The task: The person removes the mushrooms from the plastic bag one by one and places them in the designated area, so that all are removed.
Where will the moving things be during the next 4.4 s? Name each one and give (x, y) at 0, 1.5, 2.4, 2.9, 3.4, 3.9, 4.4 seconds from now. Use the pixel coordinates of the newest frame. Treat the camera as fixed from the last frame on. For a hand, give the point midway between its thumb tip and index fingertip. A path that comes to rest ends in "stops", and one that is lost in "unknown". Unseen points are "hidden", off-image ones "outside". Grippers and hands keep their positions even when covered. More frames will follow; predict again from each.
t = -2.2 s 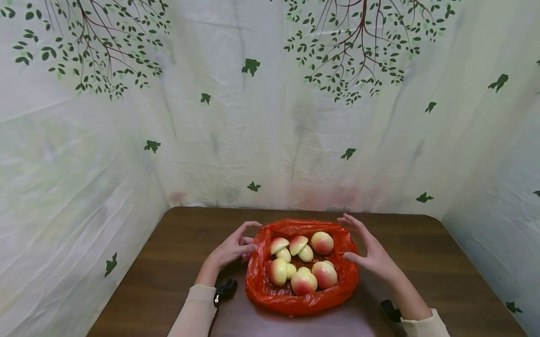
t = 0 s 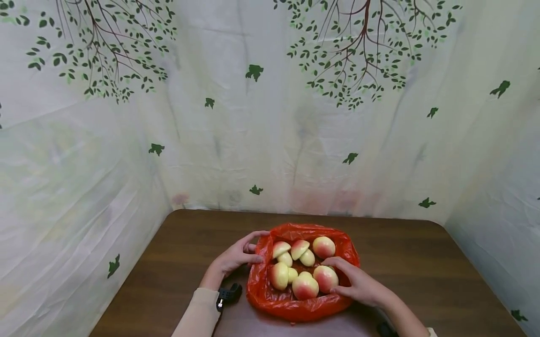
red and yellow toy mushroom: (326, 279) (355, 236) (365, 222) (362, 221) (361, 222) stops
right hand: (317, 275) (349, 235) (358, 219) (354, 220) (353, 221) stops

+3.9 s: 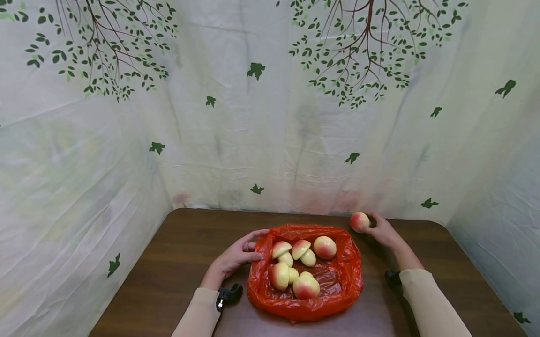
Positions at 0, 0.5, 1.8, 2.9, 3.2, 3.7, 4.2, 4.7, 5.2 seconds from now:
right hand: (352, 220) (351, 220) (344, 220) (323, 232) (320, 236) (318, 240) (318, 244) stops

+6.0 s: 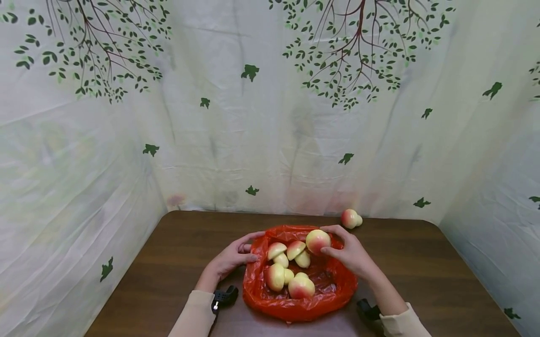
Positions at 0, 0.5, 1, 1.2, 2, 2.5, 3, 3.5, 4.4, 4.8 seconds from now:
red and yellow toy mushroom: (318, 242) (341, 225) (360, 219) (365, 218) (369, 223) stops
right hand: (313, 239) (336, 222) (355, 217) (360, 215) (365, 221) (364, 223) (363, 223) (363, 222) (365, 212) (358, 215)

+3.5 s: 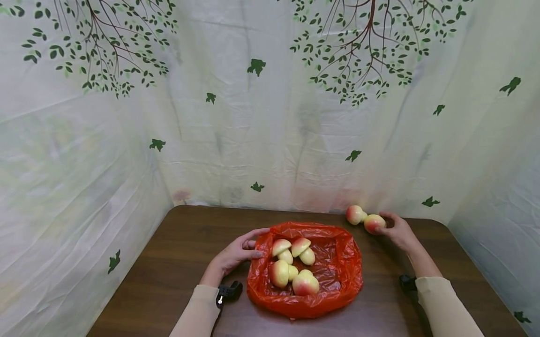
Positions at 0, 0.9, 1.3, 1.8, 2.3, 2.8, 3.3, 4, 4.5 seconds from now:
right hand: (370, 220) (372, 210) (365, 214) (350, 223) (335, 231) (321, 240) (304, 256) (297, 269) (295, 273)

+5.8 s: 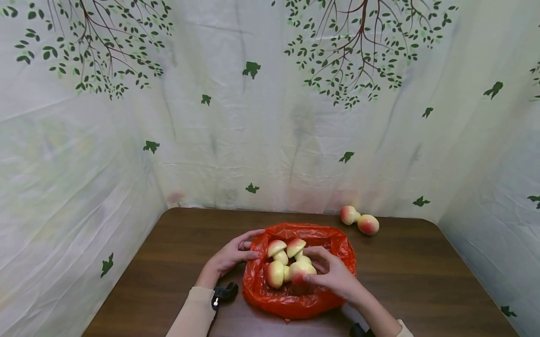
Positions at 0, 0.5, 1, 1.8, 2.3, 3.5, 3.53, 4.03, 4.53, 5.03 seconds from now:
red and yellow toy mushroom: (302, 272) (307, 265) (314, 258) (348, 234) (367, 229) (391, 222) (391, 222) (391, 226) stops
right hand: (295, 262) (299, 256) (307, 250) (343, 228) (362, 223) (387, 216) stops

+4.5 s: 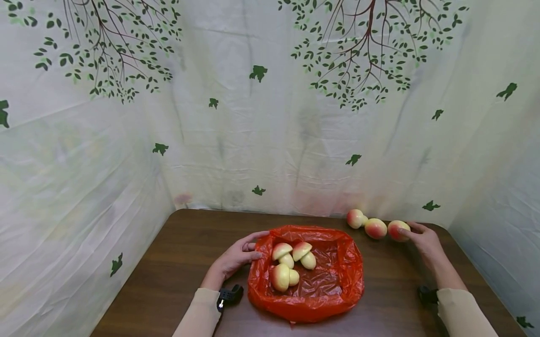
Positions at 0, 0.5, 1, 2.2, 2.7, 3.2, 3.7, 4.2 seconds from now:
right hand: (397, 224) (396, 224) (394, 222) (399, 213) (377, 209) (344, 214) (315, 228) (298, 242)

